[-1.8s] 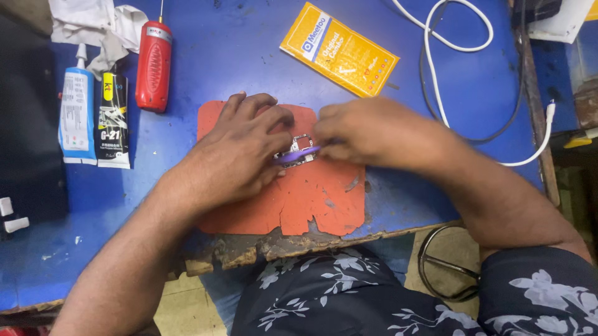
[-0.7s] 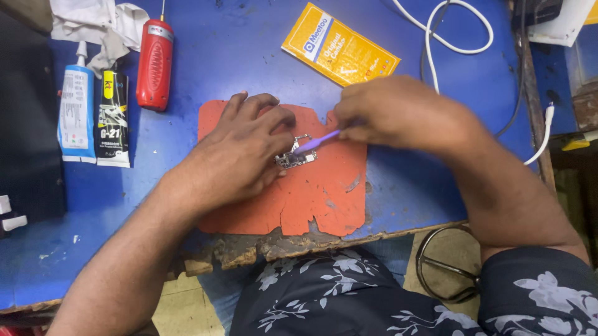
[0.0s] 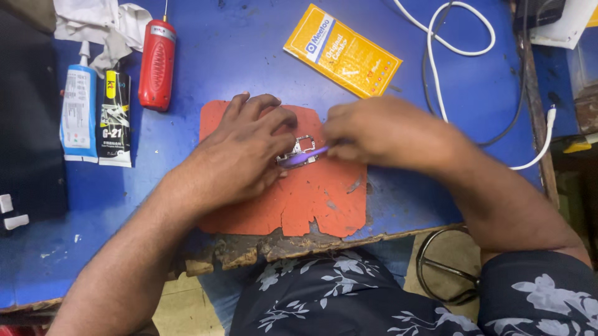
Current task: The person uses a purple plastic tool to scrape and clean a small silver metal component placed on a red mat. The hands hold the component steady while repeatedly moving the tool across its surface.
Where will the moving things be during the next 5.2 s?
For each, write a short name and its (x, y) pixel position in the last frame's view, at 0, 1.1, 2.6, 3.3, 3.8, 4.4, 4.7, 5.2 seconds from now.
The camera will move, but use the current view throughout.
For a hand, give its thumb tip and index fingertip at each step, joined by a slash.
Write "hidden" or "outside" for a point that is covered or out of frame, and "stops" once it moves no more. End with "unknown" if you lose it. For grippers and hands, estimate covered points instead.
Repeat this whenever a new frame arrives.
purple plastic brush: (310, 154) (309, 153) (304, 157) (321, 146) (301, 158) (304, 158) (307, 155) (319, 147)
right hand: (341, 156)/(337, 140) (340, 155)/(336, 139) (335, 158)/(318, 145) (341, 153)/(329, 138) (330, 160)/(326, 147) (333, 157)/(328, 145) (340, 156)/(343, 141) (341, 151)/(338, 140)

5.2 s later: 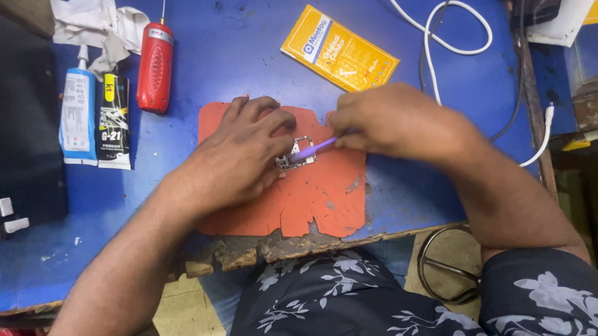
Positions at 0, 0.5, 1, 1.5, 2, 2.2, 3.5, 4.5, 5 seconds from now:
purple plastic brush: (317, 147) (303, 156) (304, 156) (318, 150) (299, 159) (314, 152) (307, 154) stops
right hand: (339, 152)/(336, 141) (335, 159)/(323, 146) (333, 158)/(319, 145) (336, 155)/(329, 142) (334, 158)/(327, 147) (339, 157)/(330, 146) (332, 158)/(330, 144) (335, 149)/(334, 142) (334, 153)/(327, 145)

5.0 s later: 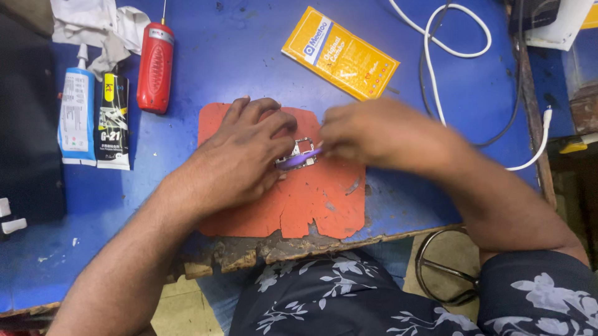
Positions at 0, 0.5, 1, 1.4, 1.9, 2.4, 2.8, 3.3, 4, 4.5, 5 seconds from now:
purple plastic brush: (305, 156) (310, 157) (296, 161) (302, 159) (302, 158) (313, 159) (312, 153) (297, 160) (310, 153) (299, 159) (314, 147)
left hand: (279, 175)/(292, 145) (265, 169)/(294, 144) (265, 162)/(290, 147) stops

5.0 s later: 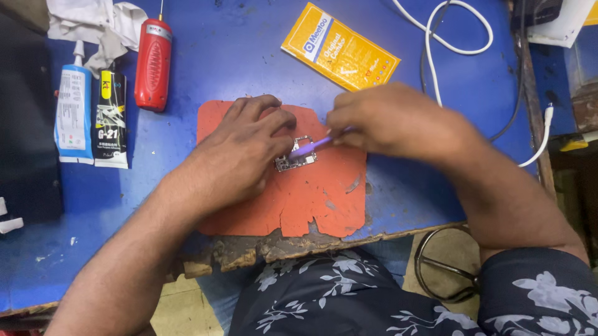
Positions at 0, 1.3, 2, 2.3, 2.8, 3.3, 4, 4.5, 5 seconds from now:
purple plastic brush: (314, 146) (311, 150) (297, 158) (302, 154) (315, 150) (299, 156) (298, 156) (313, 148) (294, 158)

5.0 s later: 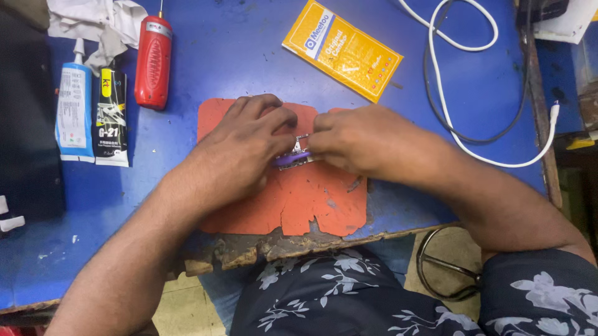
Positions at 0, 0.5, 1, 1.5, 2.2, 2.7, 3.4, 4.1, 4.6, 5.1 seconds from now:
purple plastic brush: (295, 157) (316, 142) (298, 157) (313, 145) (306, 151) (296, 157) (307, 150) (485, 234) (400, 177) (286, 161)
left hand: (264, 159)/(291, 140) (266, 160)/(292, 143) (266, 158)/(291, 141) (268, 161)/(292, 143) (266, 159)/(293, 141) (269, 157)/(290, 142) (262, 161)/(287, 145) (458, 219)/(462, 219) (371, 165)/(407, 168) (259, 165)/(282, 148)
right hand: (333, 155)/(326, 145) (334, 146)/(327, 135) (340, 155)/(333, 147) (341, 148)/(335, 139) (338, 151)/(334, 144) (335, 157)/(330, 146) (333, 153)/(325, 144) (492, 247)/(494, 234) (429, 189)/(424, 176) (327, 160)/(309, 149)

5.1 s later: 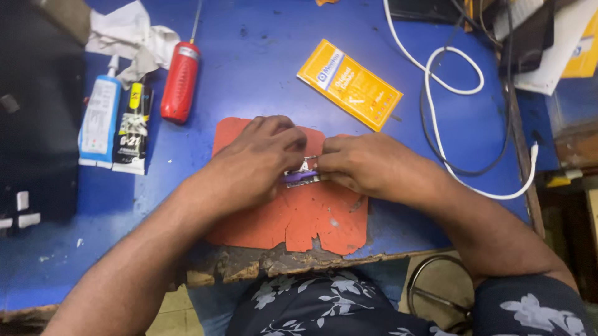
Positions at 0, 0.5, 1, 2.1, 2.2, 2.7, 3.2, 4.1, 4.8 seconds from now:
purple plastic brush: (303, 175) (315, 167) (314, 172) (303, 177) (310, 176) (304, 176) (320, 168) (312, 172) (315, 172)
right hand: (340, 175)/(324, 165) (344, 174)/(331, 165) (341, 175)/(332, 166) (338, 176)/(330, 167) (338, 178)/(332, 169) (340, 175)/(333, 166) stops

